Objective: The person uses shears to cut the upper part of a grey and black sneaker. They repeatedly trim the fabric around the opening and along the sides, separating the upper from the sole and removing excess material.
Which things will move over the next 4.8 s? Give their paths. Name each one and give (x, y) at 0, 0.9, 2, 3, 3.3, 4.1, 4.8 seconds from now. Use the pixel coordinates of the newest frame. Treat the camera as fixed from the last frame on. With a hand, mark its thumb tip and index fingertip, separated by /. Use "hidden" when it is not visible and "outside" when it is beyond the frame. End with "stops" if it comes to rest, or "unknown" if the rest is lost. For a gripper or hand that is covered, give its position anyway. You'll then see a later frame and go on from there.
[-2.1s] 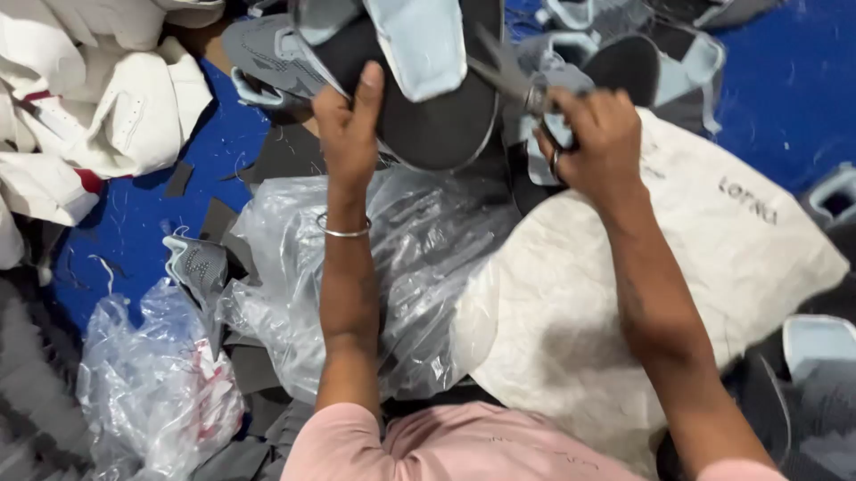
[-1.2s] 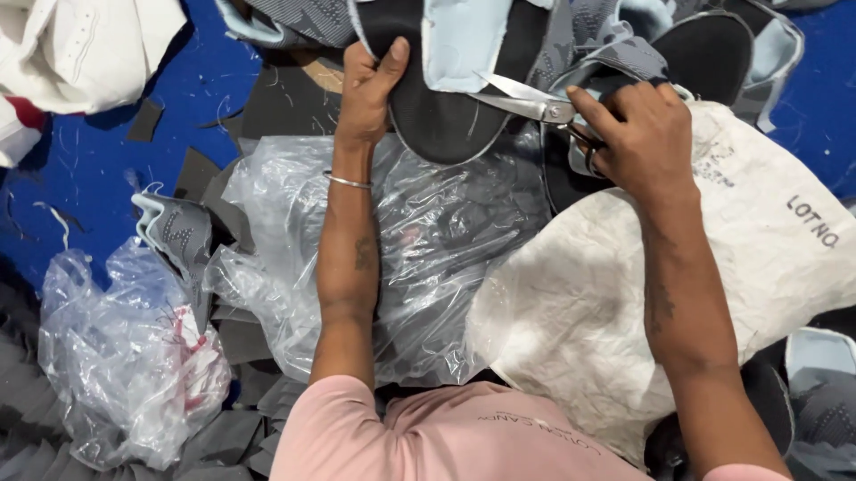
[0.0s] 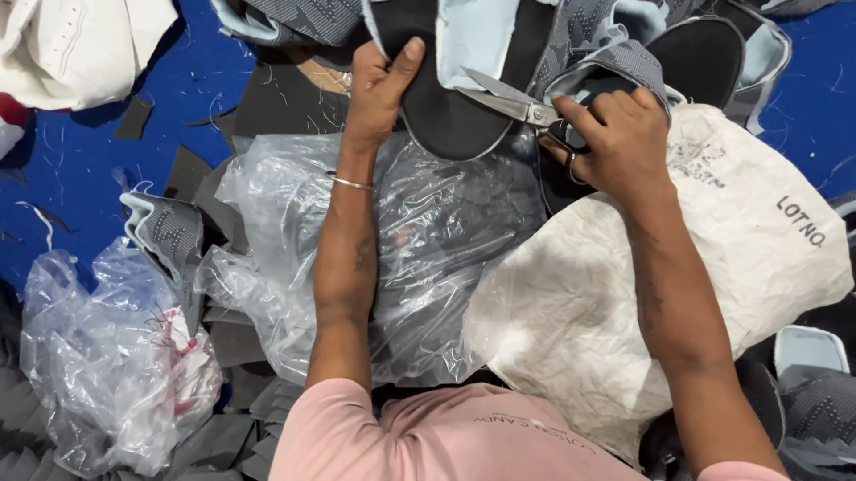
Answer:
large metal shears: (538, 115) (574, 94) (689, 81) (701, 95) (616, 75) (683, 64) (744, 40)
grey and black sneaker upper: (465, 53) (482, 32) (569, 114) (596, 100) (556, 2) hidden hidden
grey and black sneaker upper: hidden hidden (457, 57) (457, 57) (457, 57) (456, 20) outside
grey and black sneaker upper: (599, 110) (599, 110) (599, 110) (599, 110) (599, 110) (595, 133) (546, 155)
left hand: (414, 44)/(432, 44) (439, 37)/(456, 36) (516, 125)/(526, 115) (525, 120)/(554, 95) (537, 8)/outside (485, 46)/outside (454, 11)/outside
right hand: (544, 142)/(557, 101) (562, 117)/(579, 98) (654, 90)/(652, 50) (656, 104)/(649, 77) (588, 107)/(585, 94) (637, 87)/(665, 54) (663, 73)/(682, 67)

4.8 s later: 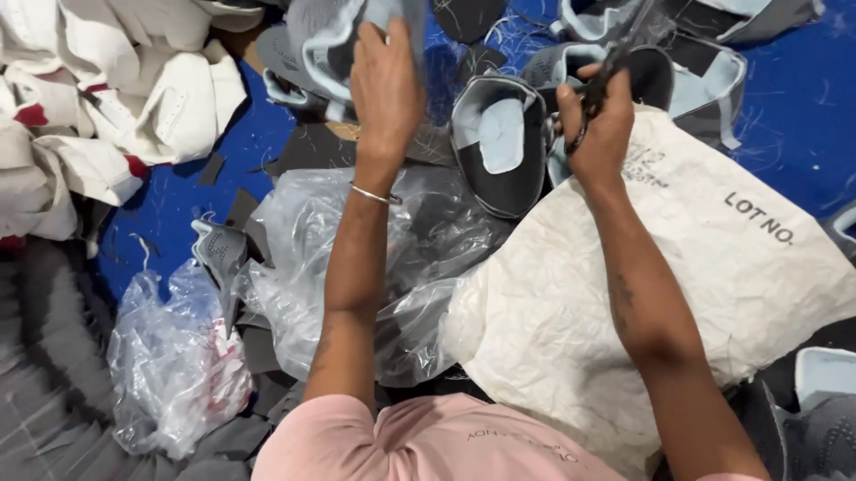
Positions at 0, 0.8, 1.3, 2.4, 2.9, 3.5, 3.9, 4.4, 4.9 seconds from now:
large metal shears: (613, 60) (573, 99) (562, 144) (529, 112) (522, 135) (515, 134) (517, 133) (518, 134) (525, 117)
grey and black sneaker upper: (350, 47) (500, 152) (537, 147) (463, 141) (478, 139) (473, 140) (471, 139) (478, 139) (478, 143)
left hand: (397, 61)/(397, 31) (446, 144)/(454, 123) (440, 155)/(452, 122) (429, 152)/(425, 134) (426, 144)/(426, 135) (419, 145)/(423, 139) (415, 143)/(419, 138) (419, 146)/(425, 138) (417, 151)/(424, 139)
right hand: (557, 91)/(574, 85) (541, 122)/(555, 100) (533, 143)/(532, 111) (533, 129)/(534, 103) (537, 153)/(529, 128) (535, 158)/(524, 125) (532, 150)/(524, 119) (528, 156)/(522, 135) (546, 134)/(536, 108)

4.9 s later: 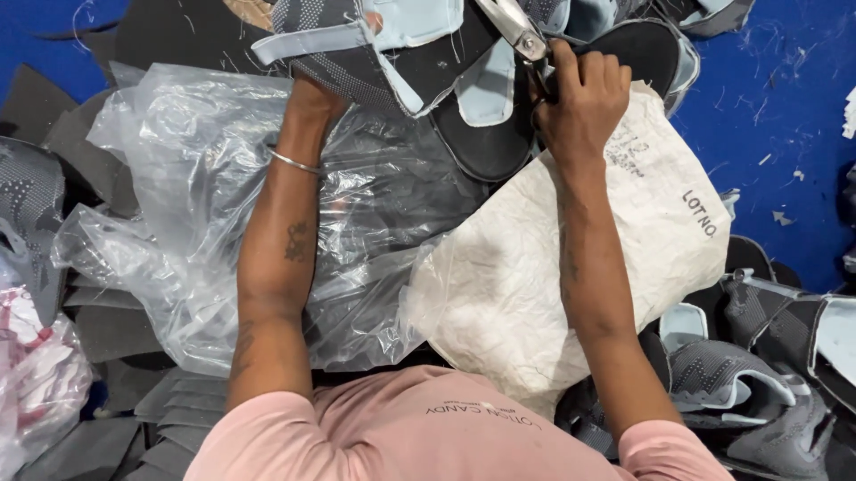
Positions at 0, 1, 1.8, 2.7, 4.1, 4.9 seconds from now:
large metal shears: (528, 45) (567, 42) (567, 56) (627, 32) (533, 40) (492, 59)
grey and black sneaker upper: (395, 37) (383, 17) outside (505, 73) outside outside
left hand: (359, 41)/(369, 23) (373, 28)/(369, 24) outside (460, 78)/(467, 20) (405, 4)/outside (403, 3)/outside
right hand: (541, 75)/(555, 42) (537, 59)/(560, 46) (542, 43)/(555, 42) (553, 90)/(567, 36) (509, 83)/(538, 49) (486, 105)/(506, 65)

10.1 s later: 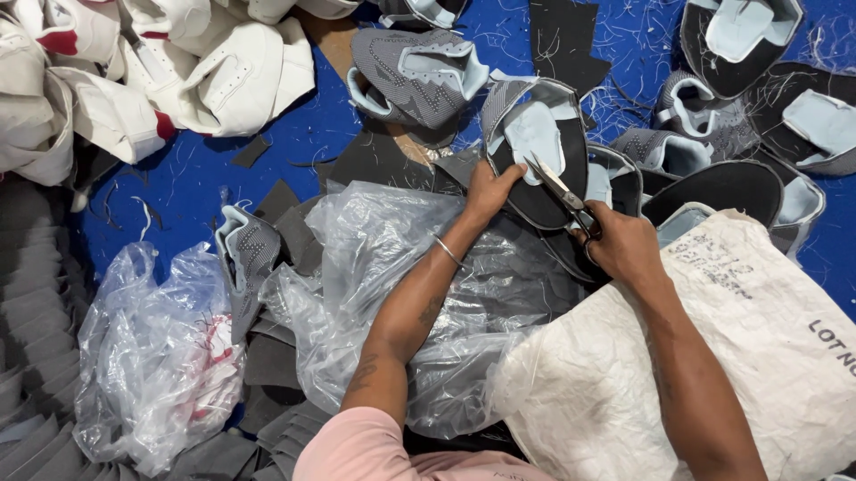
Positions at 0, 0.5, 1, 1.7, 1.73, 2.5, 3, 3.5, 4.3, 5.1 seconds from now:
large metal shears: (571, 200) (570, 201) (568, 202) (568, 203) (568, 203) (571, 204) (580, 201) (587, 199) (640, 208) (628, 186)
grey and black sneaker upper: (535, 150) (534, 148) (535, 149) (536, 150) (536, 150) (538, 150) (533, 142) (527, 153) (555, 208) (567, 219)
left hand: (522, 167)/(520, 167) (522, 167)/(520, 167) (522, 168)/(520, 166) (522, 168)/(521, 164) (522, 168)/(521, 164) (524, 168)/(524, 165) (522, 165)/(521, 159) (512, 163)/(516, 152) (529, 211)/(540, 191) (581, 217)/(575, 168)
right hand: (573, 232)/(586, 205) (575, 232)/(587, 205) (573, 232)/(585, 205) (573, 233)/(584, 206) (573, 232)/(584, 206) (575, 233)/(587, 206) (580, 236)/(592, 213) (589, 226)/(605, 202) (608, 210)/(631, 197) (588, 224)/(598, 205)

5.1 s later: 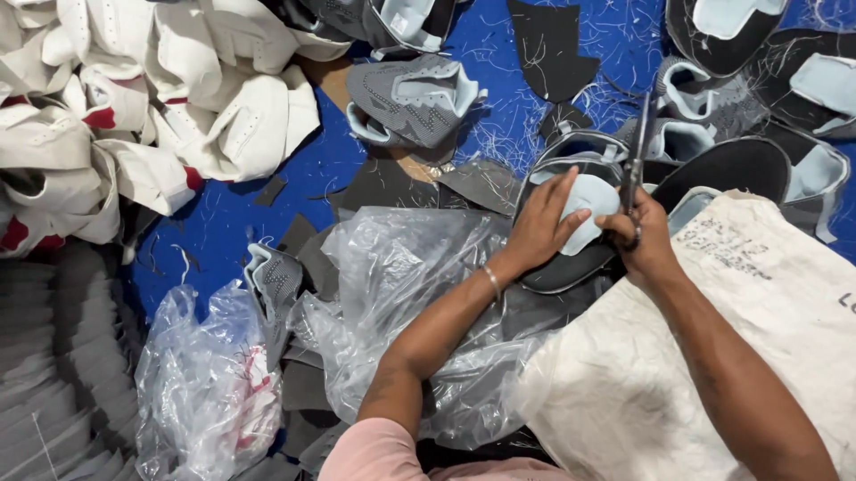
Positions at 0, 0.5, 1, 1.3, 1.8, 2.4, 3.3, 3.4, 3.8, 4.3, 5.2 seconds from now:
large metal shears: (634, 176) (640, 172) (648, 172) (645, 195) (582, 199) (596, 189) (601, 202) (638, 190) (622, 185) (580, 201) (581, 195)
grey and black sneaker upper: (575, 218) (576, 223) (574, 225) (527, 191) (521, 195) (525, 194) (535, 196) (538, 197) (546, 222) (521, 162) (539, 162)
left hand: (588, 215)/(573, 167) (582, 210)/(579, 201) (573, 219)/(562, 203) (516, 180)/(508, 174) (501, 174)/(508, 163) (508, 176)/(501, 146) (511, 177)/(521, 168) (512, 173)/(520, 161) (549, 196)/(551, 177) (491, 169)/(493, 163) (513, 182)/(519, 171)
right hand: (598, 220)/(606, 199) (608, 217)/(614, 203) (606, 209)/(621, 191) (626, 196)/(644, 178) (606, 210)/(606, 193) (620, 207)/(621, 183) (613, 223)/(614, 205) (627, 205)/(643, 192) (597, 211)/(612, 188) (576, 220)/(595, 199) (587, 223)/(603, 211)

